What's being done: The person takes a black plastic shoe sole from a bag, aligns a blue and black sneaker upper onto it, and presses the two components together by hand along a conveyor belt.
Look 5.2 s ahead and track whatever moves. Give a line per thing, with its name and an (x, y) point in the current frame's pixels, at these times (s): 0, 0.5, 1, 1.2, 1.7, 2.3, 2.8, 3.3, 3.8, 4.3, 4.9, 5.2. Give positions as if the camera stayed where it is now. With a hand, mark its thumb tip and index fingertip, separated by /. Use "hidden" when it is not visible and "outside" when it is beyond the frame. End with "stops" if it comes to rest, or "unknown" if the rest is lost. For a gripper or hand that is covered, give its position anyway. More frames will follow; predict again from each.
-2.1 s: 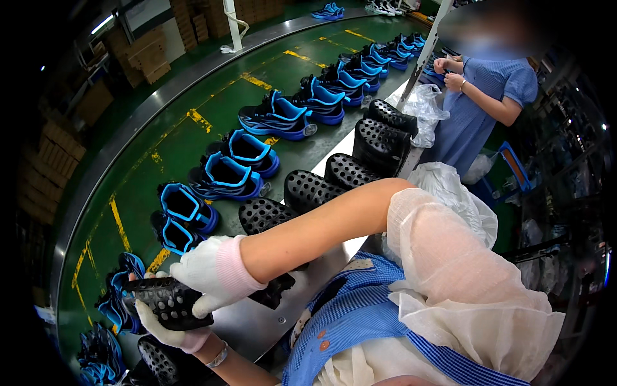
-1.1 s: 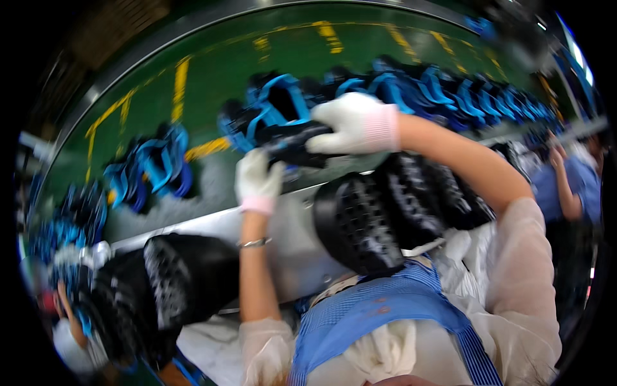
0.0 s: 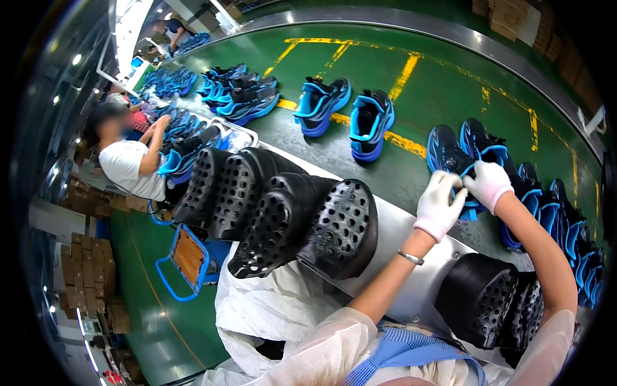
black perforated plastic shoe insert: (525, 314) (525, 314) (525, 314) (525, 314) (525, 314) (525, 314) (525, 314) (525, 314) (525, 314) (533, 319) (549, 326) (511, 265)
blue and black sneaker: (448, 164) (447, 176) (442, 172) (445, 171) (442, 168) (446, 172) (440, 154) (440, 162) stops
blue and black sneaker: (484, 150) (484, 150) (484, 150) (484, 150) (484, 150) (484, 150) (484, 150) (466, 159) (477, 185) (469, 178) (486, 175) (486, 175)
blue and black sneaker: (531, 198) (531, 198) (531, 198) (531, 198) hidden hidden (536, 203) (525, 200) (543, 206) stops
left hand: (463, 199)/(460, 180) (460, 158)/(456, 141) (466, 218)/(459, 204) (463, 220)/(456, 210) (461, 215)/(458, 208) (467, 214)/(461, 205) (428, 172)/(426, 164) (477, 200)/(467, 192) (476, 226)/(462, 220) (467, 218)/(458, 205) (523, 209)/(512, 187) (515, 241)/(531, 232)
right hand: (465, 177)/(478, 175) (461, 176)/(470, 174) (448, 179)/(447, 167) (451, 173)/(446, 163) (463, 171)/(462, 171) (463, 170)/(464, 169) (526, 223)/(531, 222) (500, 234)/(503, 224) (552, 276)/(552, 266) (511, 346)/(533, 318) (532, 357)/(561, 328) (519, 345)/(545, 307)

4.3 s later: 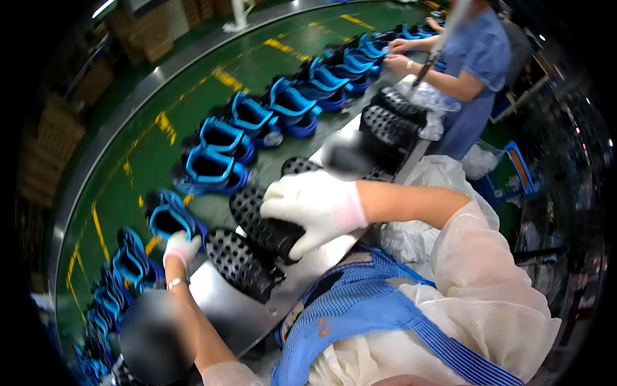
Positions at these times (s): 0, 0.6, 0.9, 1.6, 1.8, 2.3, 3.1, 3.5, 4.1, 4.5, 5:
black perforated plastic shoe insert: (265, 220) (226, 232) (168, 266) (178, 232) (189, 225) (186, 209) hidden hidden hidden hidden hidden
black perforated plastic shoe insert: (241, 263) (241, 263) (241, 263) (241, 263) (241, 263) (241, 263) (241, 263) (241, 263) (241, 263) (241, 263) (288, 238)
blue and black sneaker: (174, 217) (166, 209) (166, 209) (166, 209) (166, 209) (173, 213) (170, 215) (170, 216) (170, 219) (160, 229) (152, 234)
left hand: (197, 236)/(189, 238) (151, 223)/(157, 207) (128, 279)/(154, 232) (173, 246)/(174, 237) (199, 242)/(183, 237) (210, 220)/(204, 218) (212, 218)/(213, 228) (209, 219)/(214, 225) (205, 224)/(205, 232) (174, 240)/(160, 234) (225, 229)/(210, 221)
right hand: (298, 248)/(272, 214) (279, 253)/(244, 206) (227, 287)/(185, 254) (191, 236)/(197, 215) (192, 223)/(208, 198) (181, 204)/(198, 182) (178, 217)/(179, 213) (170, 214)/(170, 211) (183, 232)/(188, 216) (326, 251)/(292, 211) (337, 256)/(306, 222)

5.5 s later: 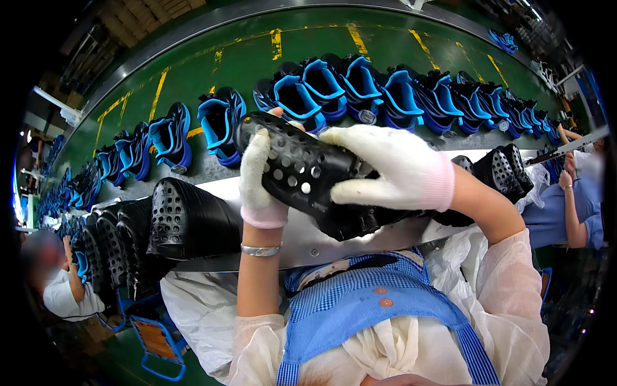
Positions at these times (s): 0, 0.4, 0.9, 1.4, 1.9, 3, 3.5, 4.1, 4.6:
black perforated plastic shoe insert: (294, 166) (290, 127) (309, 107) hidden hidden hidden hidden hidden hidden
black perforated plastic shoe insert: (412, 176) (412, 176) (412, 176) (412, 176) (412, 176) (412, 176) (421, 178) (357, 160) (293, 129)
blue and black sneaker: (289, 100) (289, 100) (287, 103) (286, 114) (280, 113) (244, 110) (230, 121) stops
blue and black sneaker: (322, 86) (322, 86) (322, 86) (322, 86) (322, 86) (322, 86) (298, 95) (293, 102) (293, 102)
left hand: (256, 135)/(284, 112) (257, 105)/(272, 99) (320, 130)/(310, 114) (323, 142)/(317, 138) (318, 140)/(311, 138) (247, 129)/(244, 120) (328, 115)/(315, 104) (329, 129)/(360, 112) (290, 134)/(293, 119)
right hand: (341, 194)/(328, 135) (316, 141)/(333, 125) (320, 100)/(339, 92) (307, 122)/(308, 118) (294, 115)/(295, 114) (454, 206)/(449, 160) (442, 211)/(445, 171) (422, 212)/(410, 137) (324, 154)/(337, 127)

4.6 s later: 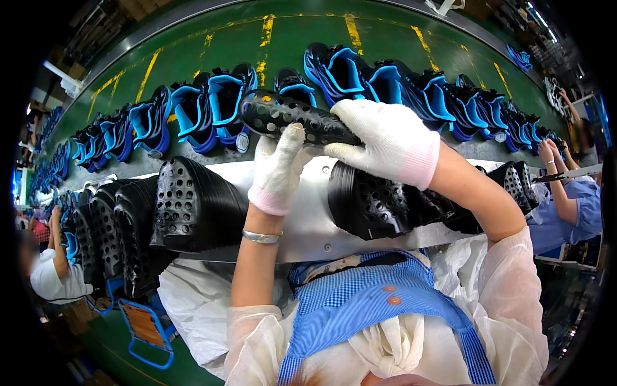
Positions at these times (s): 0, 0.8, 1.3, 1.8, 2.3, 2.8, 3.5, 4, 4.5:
black perforated plastic shoe insert: (297, 120) (314, 101) hidden hidden hidden hidden hidden hidden hidden
black perforated plastic shoe insert: (376, 203) (376, 203) (376, 203) (376, 203) (376, 203) (376, 203) (391, 190) (410, 196) (360, 158)
blue and black sneaker: (294, 89) (288, 93) (284, 97) (283, 96) (282, 99) (268, 103) (245, 97) stops
blue and black sneaker: (337, 73) (337, 73) (337, 73) (337, 73) (337, 73) (337, 73) (321, 78) (329, 102) (323, 93)
left hand: (296, 128)/(299, 110) (324, 130)/(315, 122) (323, 131)/(313, 133) (321, 129)/(310, 134) (321, 129)/(310, 133) (294, 124)/(283, 130) (328, 106)/(321, 99) (349, 132)/(337, 114) (333, 106)/(380, 100)
right hand: (331, 153)/(347, 124) (317, 101)/(342, 92) (301, 109)/(304, 108) (305, 107)/(300, 103) (292, 97)/(290, 94) (344, 146)/(355, 135) (405, 243)/(413, 209) (428, 240)/(434, 207) (413, 208)/(414, 166)

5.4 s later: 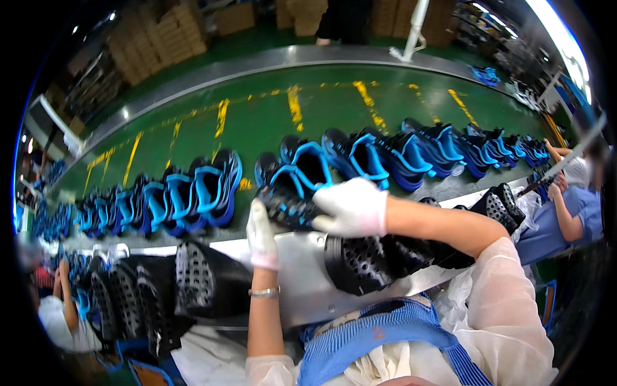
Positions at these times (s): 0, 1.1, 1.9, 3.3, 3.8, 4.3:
black perforated plastic shoe insert: (405, 253) (405, 253) (405, 253) (405, 253) (405, 253) (441, 227)
blue and black sneaker: (278, 177) (275, 179) (275, 182) (246, 182) stops
blue and black sneaker: (308, 162) (308, 162) (308, 162) (314, 182) (309, 184) (302, 178)
left hand: (262, 202)/(270, 191) (323, 213)/(309, 210) (320, 209)/(307, 210) (342, 210)/(328, 205) (336, 213)/(326, 214) (358, 192)/(341, 174)
right hand: (321, 220)/(335, 207) (298, 194)/(294, 190) (293, 186)/(292, 185) (450, 262)/(451, 232) (452, 260)/(453, 231) (463, 250)/(467, 217)

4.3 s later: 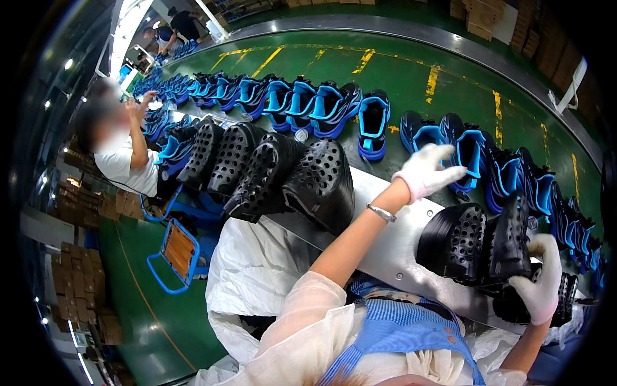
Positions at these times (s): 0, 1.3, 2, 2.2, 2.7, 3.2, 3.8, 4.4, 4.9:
black perforated plastic shoe insert: (509, 239) (445, 167) hidden hidden hidden hidden hidden hidden hidden
black perforated plastic shoe insert: (465, 243) (465, 243) (465, 243) (465, 243) (465, 243) (465, 243) (483, 252) (487, 251) (511, 270)
blue and black sneaker: (424, 141) (424, 141) (417, 137) (413, 139) (418, 136) (421, 141) (447, 146) stops
blue and black sneaker: (467, 152) (467, 152) (467, 152) (467, 152) (467, 152) (467, 152) (472, 162) (491, 182) (525, 198)
left hand: (461, 174)/(455, 154) (437, 170)/(434, 165) (436, 185)/(428, 181) (434, 187)/(425, 183) (430, 184)/(426, 173) (408, 162)/(402, 147) (455, 183)/(445, 172) (458, 202)/(461, 177) (478, 178)/(473, 169)
right hand: (512, 280)/(532, 251) (458, 178)/(472, 181) (423, 149)/(428, 149) (411, 145)/(414, 143) (404, 149)/(402, 142) (464, 251)/(473, 233) (467, 293)/(485, 268) (470, 286)/(480, 271) (502, 297)/(513, 278)

